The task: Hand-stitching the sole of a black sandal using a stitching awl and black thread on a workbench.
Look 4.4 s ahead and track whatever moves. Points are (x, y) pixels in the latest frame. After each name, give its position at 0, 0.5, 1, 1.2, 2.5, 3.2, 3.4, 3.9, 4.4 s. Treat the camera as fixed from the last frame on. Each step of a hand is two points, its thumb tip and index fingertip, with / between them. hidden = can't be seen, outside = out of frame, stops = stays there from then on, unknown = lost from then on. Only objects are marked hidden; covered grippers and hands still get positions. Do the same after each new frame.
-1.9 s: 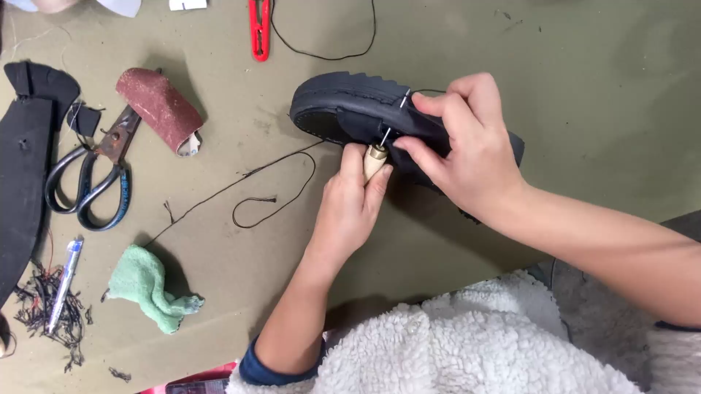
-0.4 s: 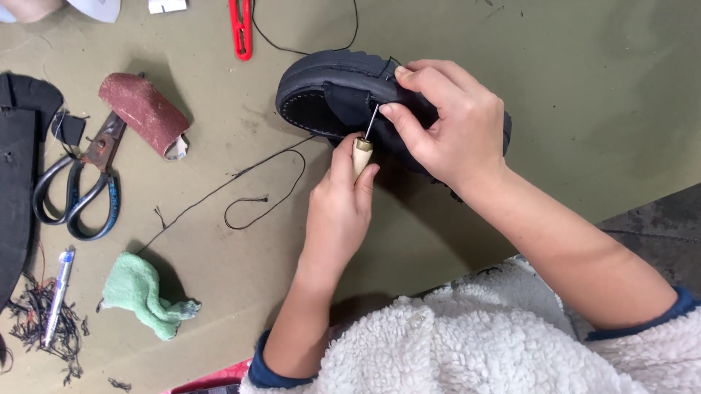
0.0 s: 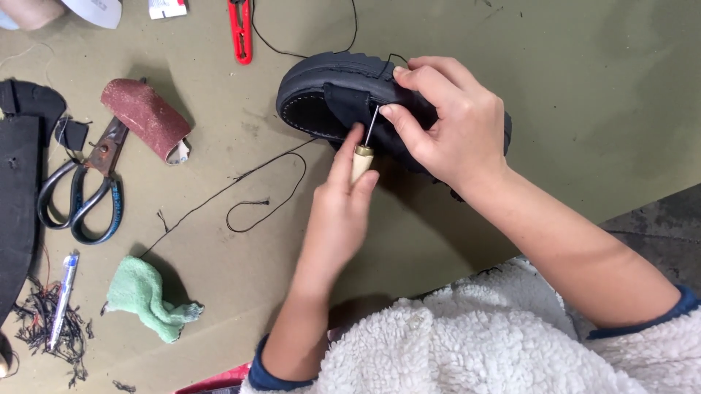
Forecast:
wooden-handled stitching awl: (363, 154) (363, 161) (358, 172) (355, 180) (353, 177) (360, 163) (350, 167) (341, 177) (352, 182)
long black stitching thread: (228, 186) (226, 186) (228, 187) (227, 184) (247, 173) (248, 175) (242, 177) (232, 181) (228, 182)
left hand: (371, 175)/(361, 127) (376, 181)/(344, 135) (368, 193)/(340, 145) (360, 199)/(344, 150) (350, 206)/(345, 156) (364, 192)/(345, 142) (354, 197)/(332, 150) (337, 198)/(330, 154) (352, 210)/(336, 164)
right hand: (388, 102)/(399, 80) (386, 103)/(396, 79) (389, 86)/(396, 65) (390, 85)/(395, 59) (411, 99)/(407, 63) (410, 102)/(408, 68) (409, 104)/(404, 70) (381, 109)/(397, 78) (382, 108)/(395, 77)

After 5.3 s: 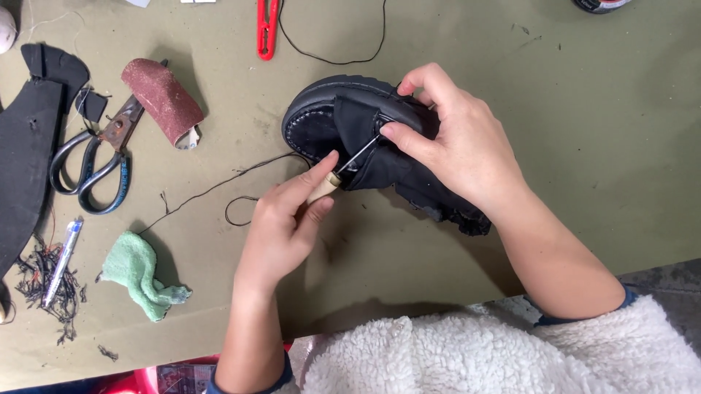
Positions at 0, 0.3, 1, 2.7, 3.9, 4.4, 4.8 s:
black sandal: (389, 151) (389, 149) (388, 153) (384, 165) (370, 176) (372, 174) (364, 174)
wooden-handled stitching awl: (331, 181) (333, 179) (336, 184) (193, 136) (262, 87) stops
long black stitching thread: (222, 182) (222, 181) (223, 183) (271, 145) (402, 138) (390, 113) (382, 119)
left hand: (328, 198)/(333, 159) (331, 195)/(337, 157) (334, 202)/(343, 164) (229, 147)/(217, 125) (284, 88)/(294, 79) (281, 91)/(290, 80) (279, 90)/(289, 82)
right hand: (388, 130)/(407, 102) (389, 129)/(406, 101) (390, 132)/(407, 104) (405, 157)/(435, 86) (424, 138)/(422, 137) (384, 144)/(378, 129) (386, 135)/(390, 140)

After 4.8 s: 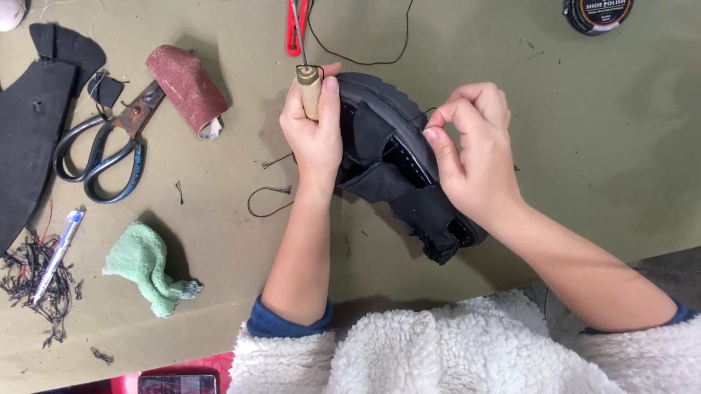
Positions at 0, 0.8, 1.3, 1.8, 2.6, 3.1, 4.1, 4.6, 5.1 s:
black sandal: (403, 164) (409, 171) (416, 174) (417, 176) (417, 178) (416, 178) (437, 178) (441, 171) (429, 174)
wooden-handled stitching awl: (308, 78) (340, 68) (332, 62) (344, 67) (347, 70) (350, 65) (172, 267) (237, 197) (305, 125)
long black stitching thread: (427, 112) (437, 121) (443, 142) (461, 151) (446, 140) (458, 142) (237, 241) (221, 216) (255, 225)
left hand: (329, 80)/(336, 74) (356, 87)/(354, 56) (355, 81)/(358, 84) (368, 88)/(367, 48) (370, 86)/(368, 55) (375, 90)/(376, 66) (197, 295)/(191, 247) unknown
right hand: (433, 125)/(434, 131) (426, 133)/(450, 157) (447, 141)/(482, 174) (468, 143)/(478, 180) (453, 116)/(449, 157) (475, 121)/(468, 161) (490, 115)/(490, 160) (491, 110)/(487, 156) (455, 120)/(459, 166)

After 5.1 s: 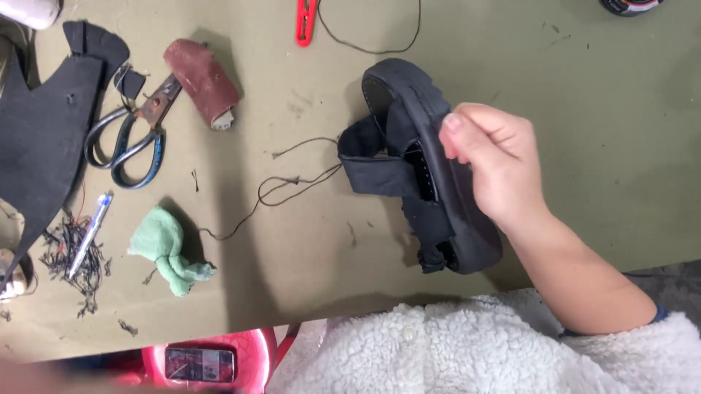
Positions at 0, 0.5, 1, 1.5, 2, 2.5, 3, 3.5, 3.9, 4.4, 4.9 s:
black sandal: (422, 170) (431, 170) (424, 166) (422, 164) (437, 135) (436, 137) (449, 142) (448, 142) (455, 150) (434, 147) (439, 134)
wooden-handled stitching awl: (301, 119) (372, 41) (368, 45) (370, 43) (356, 44) (349, 54) (346, 53) (346, 51) (347, 54) (317, 100) (345, 152)
long black stitching thread: (246, 217) (252, 213) (246, 208) (242, 206) (244, 203) (252, 200) (499, 91) (579, 227) (576, 175) stops
right hand: (448, 114)/(454, 162) (458, 112)/(454, 160) (470, 101)/(473, 154) (486, 95)/(485, 150) (510, 58)/(500, 117) (520, 25)/(523, 88) (487, 122)/(493, 80) (628, 249)/(618, 238) unknown

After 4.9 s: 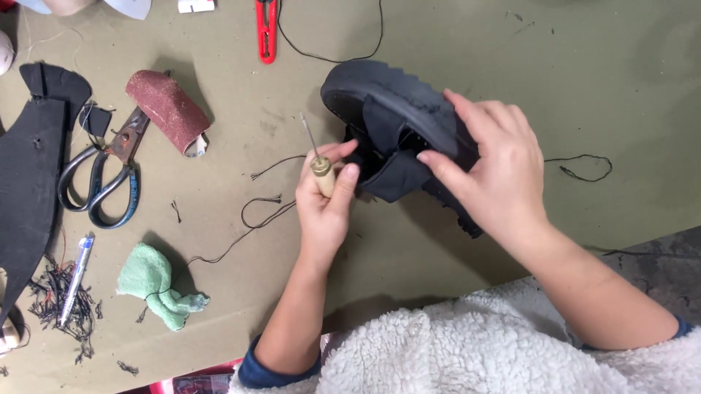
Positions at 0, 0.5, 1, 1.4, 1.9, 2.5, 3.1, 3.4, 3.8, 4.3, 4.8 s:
black sandal: (414, 140) (413, 138) (416, 138) (418, 136) (415, 134) (415, 131) (420, 142) (422, 143) (410, 158) (403, 163) (402, 164)
wooden-handled stitching awl: (322, 169) (349, 176) (366, 169) (349, 181) (313, 211) (349, 198) (362, 181) (360, 178) (302, 163) (296, 160) (295, 159)
long black stitching thread: (239, 241) (244, 232) (556, 154) (254, 241) (559, 146) (266, 238) (463, 110) (466, 111) (255, 236) (253, 236) (247, 239)
left hand: (353, 168)/(353, 147) (376, 173)/(380, 175) (395, 176)/(390, 159) (376, 190)/(377, 195) (361, 214)/(357, 225) (380, 202)/(370, 213) (383, 187)/(373, 199) (383, 186)/(374, 199) (341, 174)/(339, 180) (329, 166)/(326, 172) (329, 167)/(326, 172)
right hand: (424, 153)/(448, 96) (420, 153)/(450, 96) (421, 154)/(448, 98) (422, 151)/(451, 93) (423, 146)/(451, 91) (428, 143)/(458, 96) (479, 108)/(501, 130) (481, 107)/(504, 130) (456, 166)/(469, 195) (428, 196)/(441, 214) (425, 200)/(439, 218)

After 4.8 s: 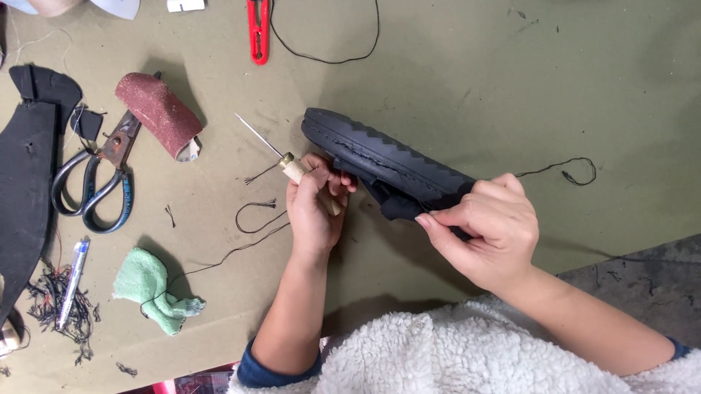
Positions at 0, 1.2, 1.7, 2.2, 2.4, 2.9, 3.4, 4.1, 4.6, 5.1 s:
black sandal: (400, 171) (422, 179) (416, 147) (382, 162) (381, 152) (365, 159) (365, 154) stops
wooden-handled stitching awl: (290, 164) (295, 168) (283, 170) (195, 200) (167, 215) (323, 197) (348, 175) (359, 175) stops
long black stitching thread: (241, 248) (511, 138) (237, 252) (281, 218) (277, 224) (502, 140) stops
left hand: (325, 172)/(323, 177) (333, 174)/(328, 186) (320, 172)/(321, 185) (230, 185)/(233, 183) (193, 201)/(165, 185) (335, 215)/(319, 192) (350, 186)/(332, 168) (363, 184)/(338, 184) (358, 189)/(328, 204) (360, 187)/(331, 204)
right hand: (423, 211)/(437, 229) (616, 122)/(658, 106) (440, 181)/(488, 75) (415, 196)/(399, 149) (408, 251)/(378, 188) (411, 239)/(374, 200) (412, 231)/(377, 198) (412, 221)/(380, 200) (410, 217)/(375, 202) (413, 221)/(374, 202)

